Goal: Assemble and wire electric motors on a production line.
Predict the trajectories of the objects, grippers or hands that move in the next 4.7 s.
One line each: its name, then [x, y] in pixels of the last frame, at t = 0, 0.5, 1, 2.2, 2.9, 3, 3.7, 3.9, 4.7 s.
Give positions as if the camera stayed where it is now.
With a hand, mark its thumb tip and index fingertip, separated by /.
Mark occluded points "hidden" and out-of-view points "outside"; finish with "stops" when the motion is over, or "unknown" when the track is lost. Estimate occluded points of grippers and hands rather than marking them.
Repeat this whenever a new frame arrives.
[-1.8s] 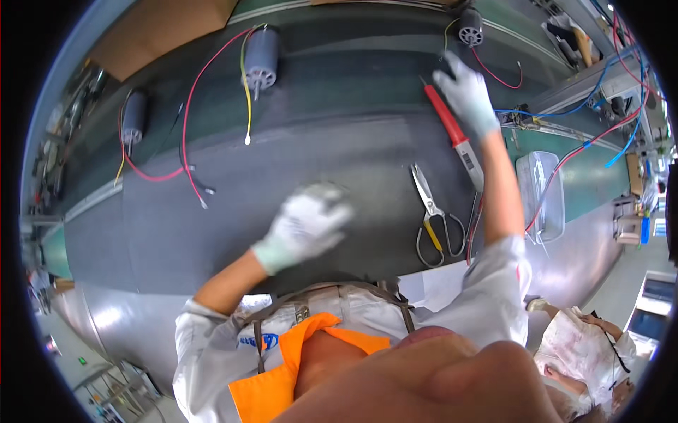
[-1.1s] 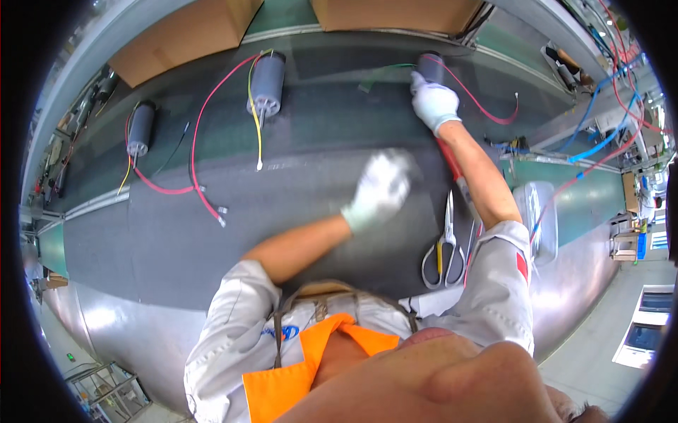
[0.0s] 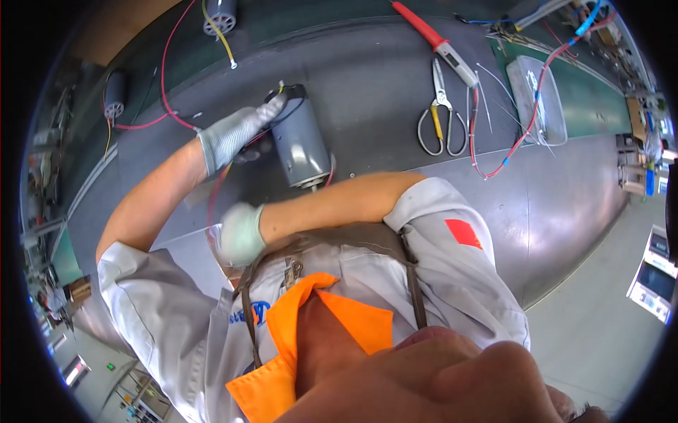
gray motor with red, yellow and black leads: [300, 140] [309, 150] [307, 158] [314, 166] [320, 169] [321, 170] [336, 167] [328, 168] [328, 175]
white zip tie: hidden hidden [467, 55] [325, 102] [340, 99] [340, 104] [362, 98] [350, 93] [363, 86]
left hand: [281, 94]/[274, 134] [293, 110]/[290, 112] [291, 114]/[283, 140] [313, 115]/[314, 113] [325, 110]/[326, 105] [329, 110]/[330, 104] [335, 128]/[334, 115] [334, 126]/[330, 119] [335, 142]/[334, 122]
right hand: [240, 255]/[237, 245] [485, 61]/[487, 54] [487, 35]/[479, 28] [332, 90]/[327, 72] [350, 89]/[342, 69] [346, 94]/[335, 79] [376, 82]/[377, 81] [369, 69]/[361, 68] [409, 86]/[412, 69]

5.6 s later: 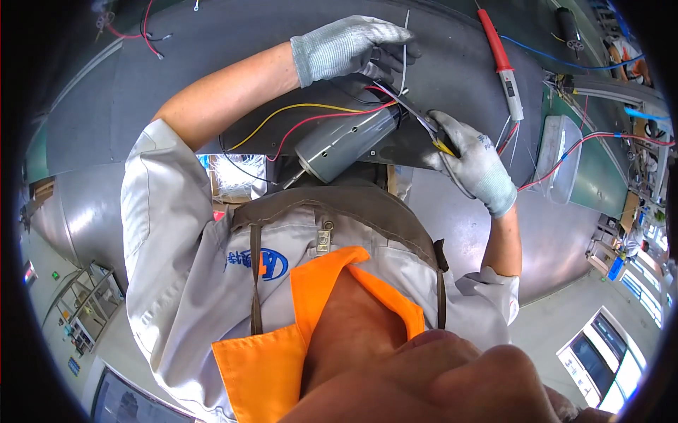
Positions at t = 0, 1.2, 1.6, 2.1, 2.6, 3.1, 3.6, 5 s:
gray motor with red, yellow-green and black leads: [568, 27] [568, 27] [568, 27] [568, 27] [568, 27] [568, 27] [568, 27] [544, 2]
scissors with yellow grip: [432, 131] [460, 124] stops
red and white test probe: [503, 66] [503, 66] [503, 66] [503, 66] [503, 66] [486, 47] outside [526, 81]
blue test lead with black clip: [551, 58] [551, 58] [529, 38] [431, 123] [420, 107] [400, 83] [412, 79] hidden
left hand: [402, 35]/[416, 45] outside [304, 106]/[323, 110] [345, 46]/[365, 51] [356, 62]/[378, 62] [335, 50]/[355, 54] [344, 46]/[368, 47] [446, 138]/[467, 127]
right hand: [426, 157]/[438, 116] [474, 31]/[470, 19] [496, 46]/[491, 40] [401, 106]/[393, 53] [390, 98]/[389, 45] [492, 72]/[502, 53] [424, 15]/outside [548, 22]/[555, 12]

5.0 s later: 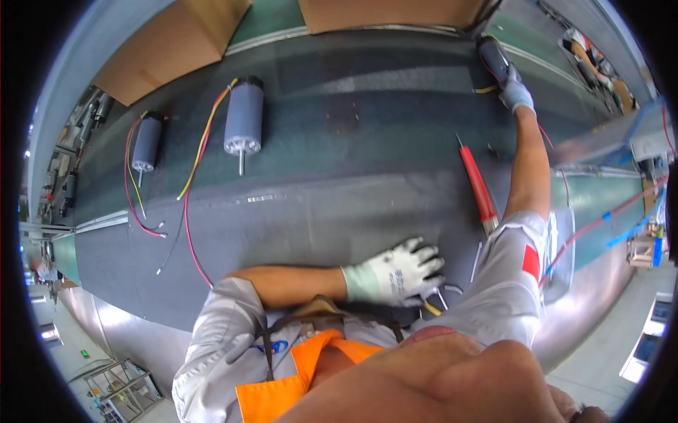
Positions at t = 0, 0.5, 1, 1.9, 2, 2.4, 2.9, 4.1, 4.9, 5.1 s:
gray motor with red, yellow-green and black leads: [494, 58] [483, 79] [466, 65] [336, 250] [313, 287] [298, 316] [292, 303] [298, 352] [292, 356] [299, 356]
white zip tie: hidden hidden hidden hidden hidden hidden hidden [448, 278] [315, 285] [328, 284]
left hand: [419, 299]/[439, 280] [398, 219]/[414, 198] [379, 202]/[381, 176] [324, 177]/[311, 156] [308, 211]/[307, 197] [289, 240]/[288, 227] [279, 247]/[281, 252] [300, 292]/[280, 310] [300, 288]/[308, 291] [315, 296]/[317, 287]
right hand: [506, 83]/[508, 63] [431, 60]/[430, 63] [455, 67]/[479, 65] [385, 258]/[377, 238] [373, 282]/[369, 255] [322, 274]/[320, 228] [231, 373]/[223, 364] [475, 271]/[473, 248] [324, 320]/[316, 311] [344, 298]/[341, 277]

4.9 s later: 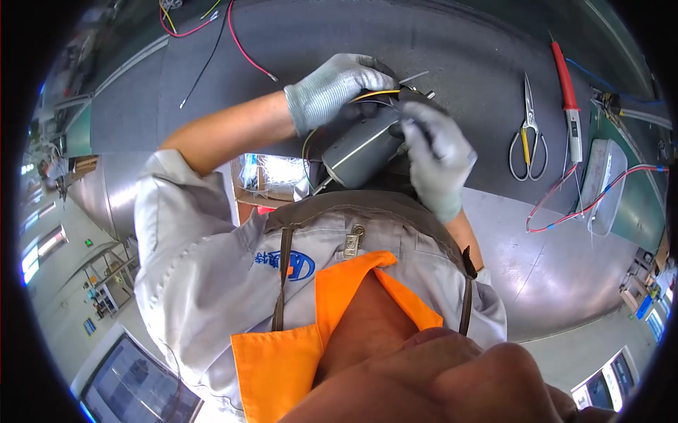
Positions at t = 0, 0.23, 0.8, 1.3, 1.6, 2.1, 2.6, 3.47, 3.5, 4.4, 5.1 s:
gray motor with red, yellow-green and black leads: [367, 148] [373, 150] [375, 156] [380, 157] [383, 163] [379, 162] [383, 152] outside stops
scissors with yellow grip: [529, 127] [529, 127] [529, 127] [529, 127] [529, 127] [529, 127] [529, 133] [485, 150] [497, 154] [520, 153] [520, 153]
blue test lead with black clip: [601, 82] [601, 82] [601, 82] [601, 82] [601, 82] [601, 82] [601, 82] [601, 82] [601, 82] [601, 82] [494, 139]
white zip tie: [413, 78] [427, 83] [447, 105] [455, 111] [461, 102] [466, 128] [479, 74] [404, 80] [370, 83] hidden hidden
left hand: [394, 78]/[395, 93] [409, 90]/[408, 90] [428, 105]/[430, 100] [420, 110]/[425, 93] [431, 126]/[431, 118] [401, 140]/[420, 125] [446, 112]/[455, 101] [402, 56]/[415, 55] [373, 70]/[391, 69] [369, 7]/[379, 5] [409, 93]/[415, 92]
right hand: [411, 123]/[408, 104] [443, 101]/[443, 81] [449, 111]/[437, 82] [472, 112]/[471, 111] [486, 97]/[482, 95] [473, 91]/[462, 103] [518, 174]/[532, 153] [466, 190]/[482, 148] [480, 183]/[495, 146] [521, 62]/[524, 47] [451, 120]/[450, 100]

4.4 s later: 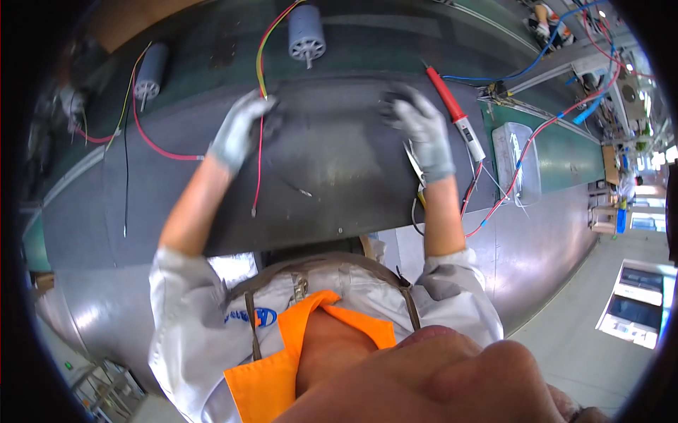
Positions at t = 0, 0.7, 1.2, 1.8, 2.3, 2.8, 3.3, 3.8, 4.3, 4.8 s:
red and white test probe: [457, 114] [457, 114] [457, 114] [457, 114] [457, 114] [397, 88] [341, 88] [441, 104] stops
blue test lead with black clip: [484, 79] [394, 182] [404, 188] [400, 186] [376, 175] [383, 170] [374, 172] [365, 156] [363, 84] [361, 26]
left hand: [268, 101]/[275, 95] [315, 171]/[320, 168] [339, 149]/[352, 146] [335, 155]/[352, 155] [324, 151]/[343, 147] [319, 151]/[338, 145] [313, 151]/[332, 145] [313, 144]/[337, 148] [266, 161]/[249, 161] [363, 177]/[371, 154]
right hand: [400, 103]/[401, 88] [356, 179]/[351, 162] [382, 182]/[366, 140] [372, 190]/[361, 145] [375, 178]/[377, 133] [417, 107]/[417, 87] [369, 101]/[367, 83] [390, 180]/[390, 136] [478, 262]/[479, 251] [451, 288]/[448, 282]

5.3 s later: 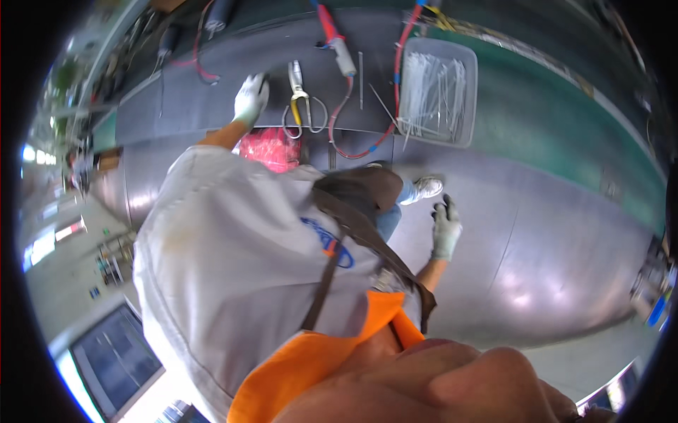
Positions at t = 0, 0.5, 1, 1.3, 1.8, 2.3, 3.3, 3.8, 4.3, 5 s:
scissors with yellow grip: [299, 97] [299, 97] [508, 154] [597, 208] [651, 262] [668, 248] hidden hidden hidden hidden
left hand: [270, 81]/[269, 71] [304, 34]/[285, 39] [249, 94]/[250, 94] [352, 160]/[350, 158] [652, 241]/[652, 235] [660, 287]/[659, 286] unknown
right hand: [443, 207]/[447, 198] [458, 284]/[461, 279] [506, 281]/[507, 275] [569, 264]/[570, 256] unknown

